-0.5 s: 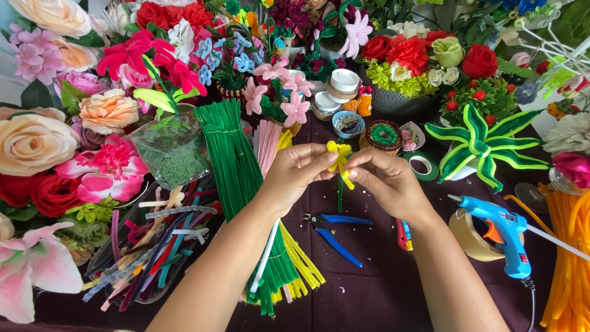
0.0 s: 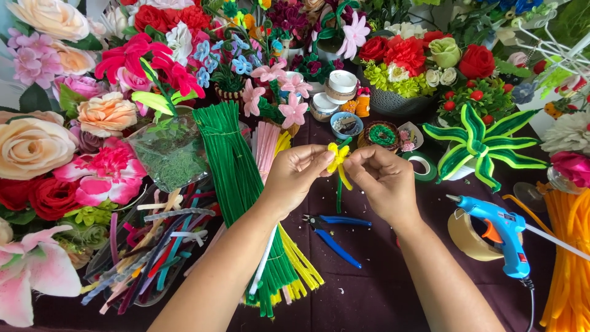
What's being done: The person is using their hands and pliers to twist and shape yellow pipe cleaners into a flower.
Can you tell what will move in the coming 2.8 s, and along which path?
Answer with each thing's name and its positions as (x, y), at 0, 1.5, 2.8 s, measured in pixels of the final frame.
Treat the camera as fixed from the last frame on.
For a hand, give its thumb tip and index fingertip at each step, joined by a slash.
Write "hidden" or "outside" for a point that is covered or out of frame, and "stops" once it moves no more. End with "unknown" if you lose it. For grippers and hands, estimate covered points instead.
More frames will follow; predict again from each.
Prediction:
yellow pipe cleaner flower: (338, 160) (336, 159) (336, 172)
short green pipe cleaner stem: (339, 189) (339, 189) (348, 197)
left hand: (334, 155)/(339, 151) (338, 159)/(339, 157) (333, 171)/(339, 173)
right hand: (346, 164)/(347, 162) (343, 162)/(344, 162) (348, 176)/(343, 178)

